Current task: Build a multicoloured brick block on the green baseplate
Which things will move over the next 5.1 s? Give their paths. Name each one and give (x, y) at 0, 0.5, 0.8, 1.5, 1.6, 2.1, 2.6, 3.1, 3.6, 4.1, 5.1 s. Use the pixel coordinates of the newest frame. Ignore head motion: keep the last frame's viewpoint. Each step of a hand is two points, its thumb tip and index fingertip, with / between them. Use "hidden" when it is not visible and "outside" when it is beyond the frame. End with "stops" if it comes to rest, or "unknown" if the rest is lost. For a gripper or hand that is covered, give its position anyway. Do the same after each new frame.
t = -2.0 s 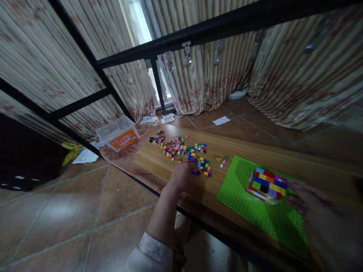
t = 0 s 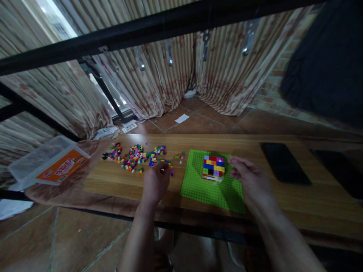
small yellow brick: (162, 171) (173, 170) (197, 174) (226, 173) (226, 173) (225, 174) (225, 173) (226, 175) (226, 175) hidden hidden
left hand: (169, 168)/(171, 169) (171, 172)/(175, 168) (195, 176)/(198, 175) (224, 178)/(223, 177) (224, 177)/(223, 177) (223, 177)/(222, 177) (220, 178)/(222, 178) (201, 167)/(198, 160) (203, 170)/(206, 166) (210, 166)/(207, 157) (209, 165)/(210, 159)
right hand: (231, 159)/(229, 160) (232, 162)/(231, 161) (230, 161)/(229, 160) (226, 164)/(224, 165) (226, 164)/(223, 166) (222, 170)/(224, 167) (221, 171)/(223, 168) (231, 161)/(228, 163) (228, 161)/(221, 163) (220, 163)/(219, 155) (220, 163)/(217, 158)

